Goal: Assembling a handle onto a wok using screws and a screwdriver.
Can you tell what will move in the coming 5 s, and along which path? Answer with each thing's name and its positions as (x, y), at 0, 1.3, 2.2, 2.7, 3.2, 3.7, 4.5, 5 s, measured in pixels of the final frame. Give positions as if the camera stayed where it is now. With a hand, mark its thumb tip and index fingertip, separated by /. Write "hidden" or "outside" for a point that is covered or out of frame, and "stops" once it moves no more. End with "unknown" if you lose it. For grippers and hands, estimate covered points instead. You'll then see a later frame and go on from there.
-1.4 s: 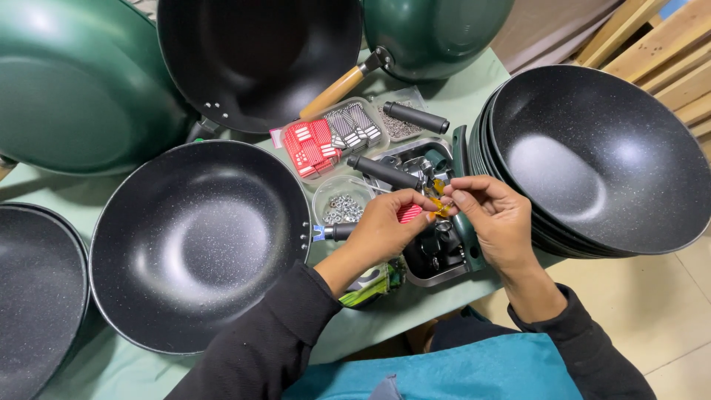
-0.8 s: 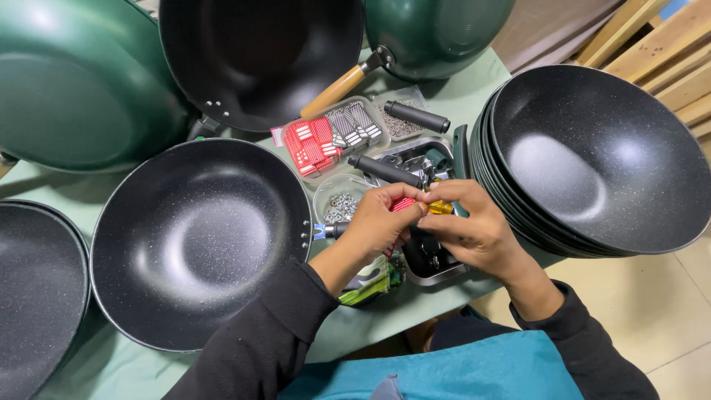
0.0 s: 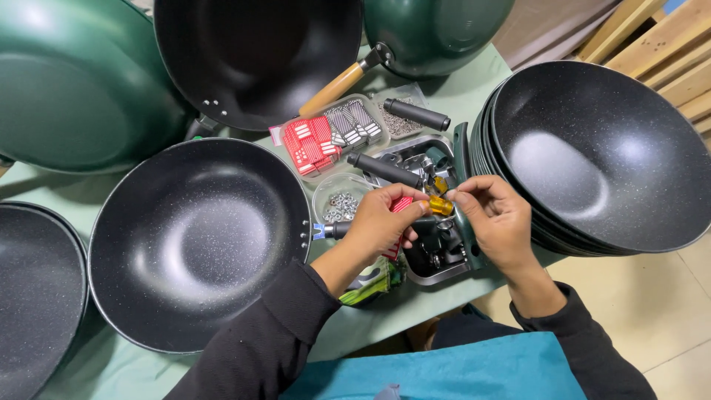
red-and-white striped tag with ball chain: (402, 206) (425, 220) (423, 224) (421, 224) (421, 225) (428, 228) hidden hidden
left hand: (424, 207)/(426, 200) (447, 224)/(452, 217) (447, 227)/(450, 221) (442, 226)/(446, 220) (440, 228)/(443, 222) (451, 231)/(456, 219) (434, 232)/(435, 229) (428, 225)/(434, 225)
right hand: (456, 192)/(460, 190) (462, 210)/(460, 210) (459, 209)/(458, 207) (463, 211)/(463, 209) (459, 226)/(457, 222) (460, 222)/(457, 211) (453, 229)/(452, 222) (452, 222)/(451, 207)

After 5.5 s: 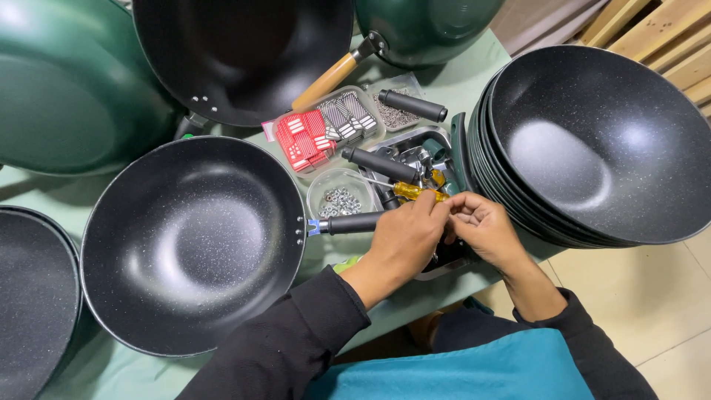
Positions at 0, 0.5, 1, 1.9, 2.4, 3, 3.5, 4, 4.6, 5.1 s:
red-and-white striped tag with ball chain: hidden hidden hidden hidden hidden hidden hidden hidden (434, 224) (423, 214)
left hand: (440, 209)/(436, 212) (438, 207)/(433, 214) (441, 211)/(435, 214) (438, 208)/(436, 212) (443, 200)/(438, 209) (447, 223)/(440, 210) (438, 213)/(440, 212) (437, 210)/(441, 213) (425, 225)/(441, 216) (438, 219)/(437, 217)
right hand: (445, 220)/(442, 206) (445, 214)/(445, 201) (443, 217)/(436, 207) (442, 215)/(440, 208) (438, 223)/(440, 206) (444, 213)/(443, 208) (446, 214)/(441, 207) (454, 212)/(441, 207) (454, 234)/(451, 218) (451, 215)/(450, 212)

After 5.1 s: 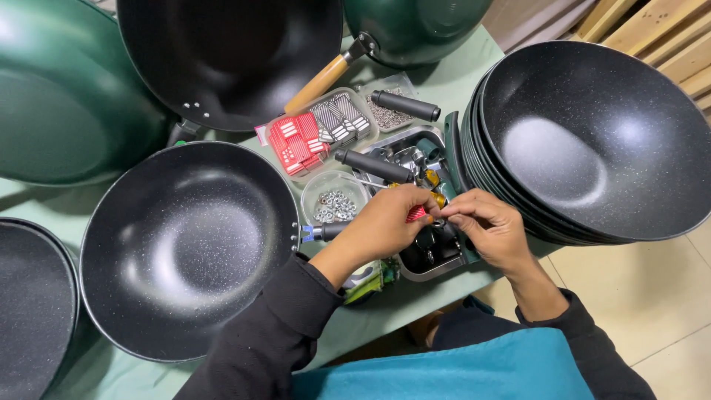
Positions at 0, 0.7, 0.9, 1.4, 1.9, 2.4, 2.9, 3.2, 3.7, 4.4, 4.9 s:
red-and-white striped tag with ball chain: (417, 213) (416, 210) (417, 208) (429, 214) (430, 206) (418, 204) (421, 207) (428, 211) (433, 214) (427, 234) (429, 239)
left hand: (432, 218)/(431, 216) (433, 220)/(434, 213) (436, 220)/(437, 211) (427, 191)/(431, 215) (421, 202)/(439, 181) (424, 206)/(427, 199) (431, 207)/(434, 203) (434, 213)/(436, 206) (435, 203)/(442, 198) (436, 203)/(433, 207) (438, 223)/(433, 220)
right hand: (445, 214)/(443, 211) (445, 213)/(446, 209) (434, 226)/(440, 211) (437, 214)/(439, 213) (436, 209)/(439, 208) (437, 208)/(441, 207) (436, 206)/(441, 206) (439, 205)/(442, 205) (439, 204)/(441, 205) (436, 207)/(437, 208) (445, 203)/(447, 196)

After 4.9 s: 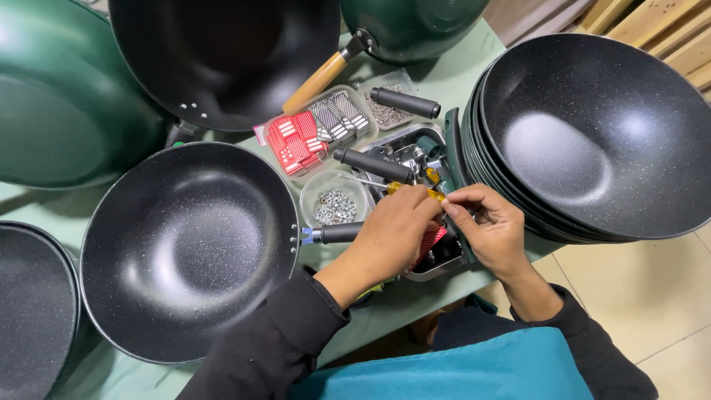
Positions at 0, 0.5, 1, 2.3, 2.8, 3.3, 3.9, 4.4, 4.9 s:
red-and-white striped tag with ball chain: (430, 239) (438, 240) (439, 240) (447, 224) (450, 227) stops
left hand: (439, 223)/(434, 219) (443, 214)/(440, 217) (439, 213)/(436, 211) (435, 205)/(438, 202) (438, 211)/(441, 204) (437, 209)/(443, 204) (438, 212)/(441, 207) stops
right hand: (446, 203)/(448, 195) (445, 207)/(446, 205) (448, 208)/(450, 202) (446, 210)/(448, 213) stops

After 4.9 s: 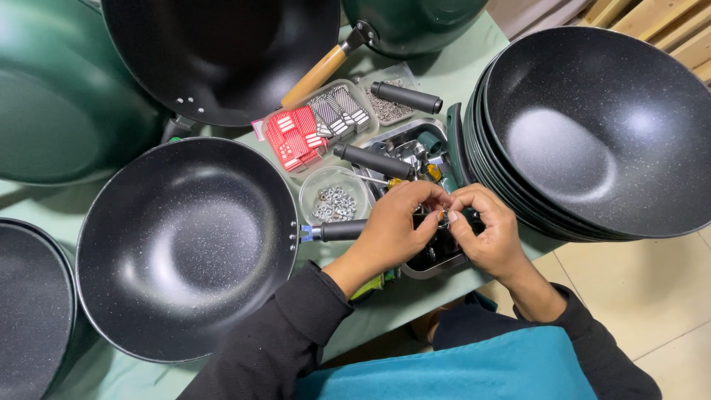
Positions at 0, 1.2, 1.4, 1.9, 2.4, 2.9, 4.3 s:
red-and-white striped tag with ball chain: (454, 228) (470, 225) (471, 224) (467, 226) (450, 227) (457, 239) (437, 235)
right hand: (451, 209)/(453, 214) (453, 206)/(454, 211) (453, 205)/(454, 210) (450, 206)/(452, 211) (451, 210)/(451, 219) (452, 206)/(451, 200) (447, 238)/(440, 216)

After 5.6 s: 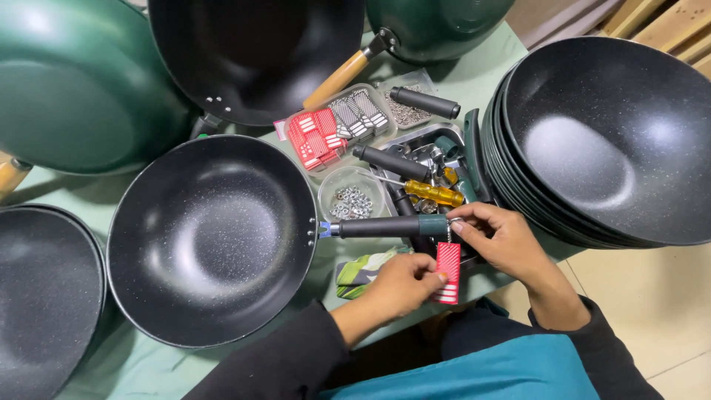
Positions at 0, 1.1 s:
red-and-white striped tag with ball chain: (448, 272) (457, 257)
left hand: (442, 280)/(440, 280) (454, 318)/(449, 303)
right hand: (455, 225)/(449, 217) (453, 244)/(440, 212)

